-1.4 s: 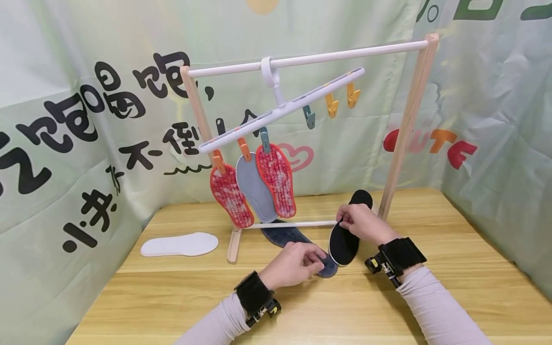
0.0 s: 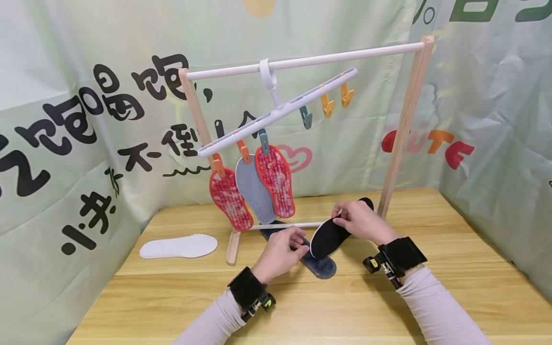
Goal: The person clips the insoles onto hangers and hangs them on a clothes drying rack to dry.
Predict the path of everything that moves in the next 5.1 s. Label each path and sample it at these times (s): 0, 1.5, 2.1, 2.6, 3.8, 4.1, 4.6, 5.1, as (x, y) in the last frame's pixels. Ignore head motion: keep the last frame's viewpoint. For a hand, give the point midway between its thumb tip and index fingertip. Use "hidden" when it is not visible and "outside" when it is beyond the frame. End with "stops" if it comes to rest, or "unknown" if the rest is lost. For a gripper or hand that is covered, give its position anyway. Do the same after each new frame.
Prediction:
black insole with white backing: (338, 230) (323, 221) (317, 222) (314, 221) (308, 221) stops
left hand: (312, 244) (310, 243) (311, 241) (311, 238) (308, 234) (306, 232) (305, 230) (303, 227)
right hand: (340, 220) (334, 212) (329, 212) stops

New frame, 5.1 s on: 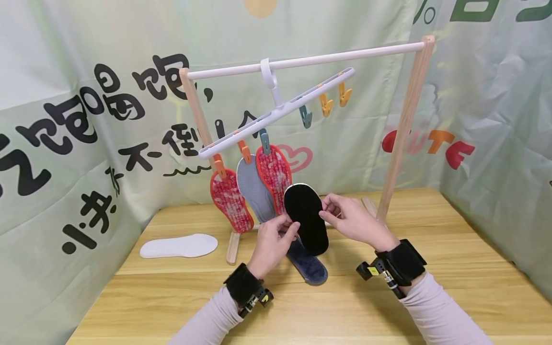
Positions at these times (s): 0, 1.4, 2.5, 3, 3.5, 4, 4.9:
black insole with white backing: (307, 219) (306, 218) (306, 219) (304, 217) (305, 211) (307, 202) (306, 197)
left hand: (304, 227) (302, 224) (302, 228) (300, 223) (300, 216) (301, 208) (301, 202)
right hand: (327, 215) (327, 216) (326, 217) (327, 195) (324, 154) (315, 125) (308, 112)

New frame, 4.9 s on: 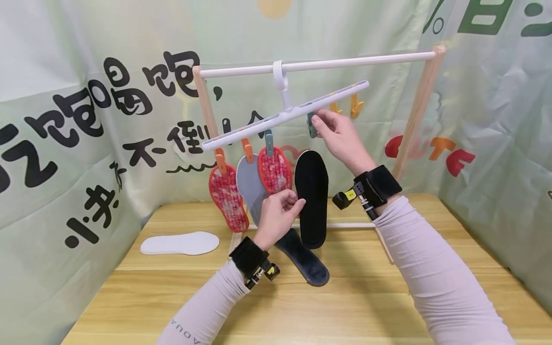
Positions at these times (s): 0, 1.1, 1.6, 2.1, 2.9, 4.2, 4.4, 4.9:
black insole with white backing: (312, 198) (311, 195) (312, 194) (313, 192) (314, 188) (315, 177) (316, 166) (316, 166)
left hand: (307, 203) (307, 200) (308, 199) (308, 197) (309, 192) (307, 191) (306, 193) (299, 198)
right hand: (317, 114) (309, 123) (310, 122) (310, 122) (310, 124) (323, 131) (325, 136) (327, 147)

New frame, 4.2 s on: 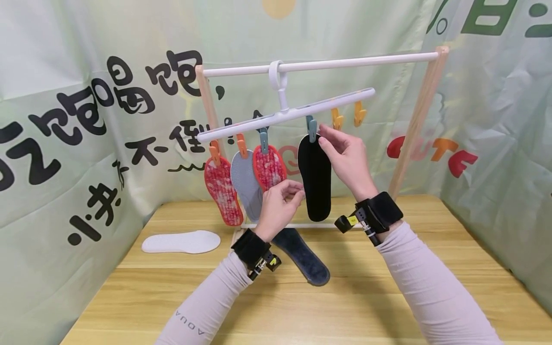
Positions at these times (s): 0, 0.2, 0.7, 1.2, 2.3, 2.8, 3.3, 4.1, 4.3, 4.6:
black insole with white backing: (316, 177) (317, 165) stops
left hand: (309, 191) (307, 192) (300, 198) (289, 206) (254, 232) (233, 243) (216, 245) (204, 241) stops
right hand: (324, 131) (327, 137) (329, 147) (319, 167) (279, 215) (261, 234) (248, 247) (232, 249) stops

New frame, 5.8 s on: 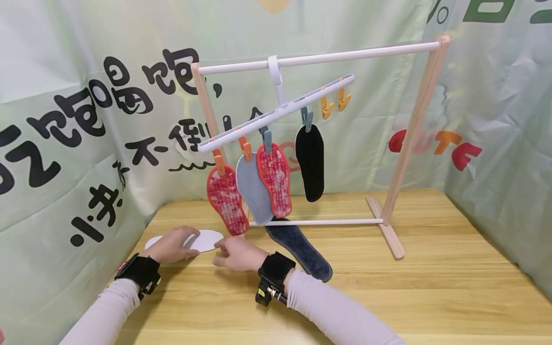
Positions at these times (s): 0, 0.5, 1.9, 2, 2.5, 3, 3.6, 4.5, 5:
left hand: (203, 246) (201, 252) (202, 259) (202, 260) (203, 259) (199, 255) (197, 250) (199, 247) (204, 246)
right hand: (217, 255) (215, 259) (212, 254) (212, 254) (212, 251) (216, 252) (223, 253) (229, 255) (234, 254)

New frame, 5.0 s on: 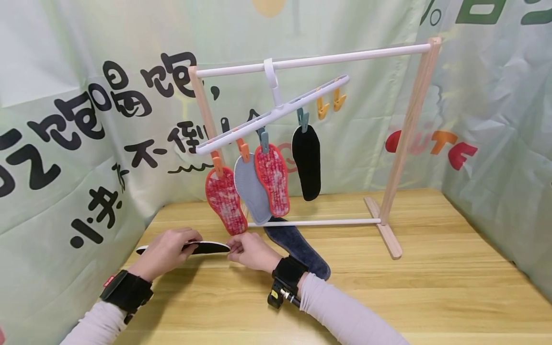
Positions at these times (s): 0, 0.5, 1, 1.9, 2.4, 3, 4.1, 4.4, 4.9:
black insole with white backing: (184, 248) (191, 249) (198, 250) (211, 250) (218, 248) (233, 246) (252, 236) (256, 233) (265, 225)
left hand: (202, 247) (207, 247) (214, 247) (223, 247) (229, 245) (242, 240) (259, 227) (262, 221) (266, 214)
right hand: (231, 255) (235, 258) (239, 259) (252, 254) (257, 250) (265, 242) (283, 225) (285, 221) (290, 215)

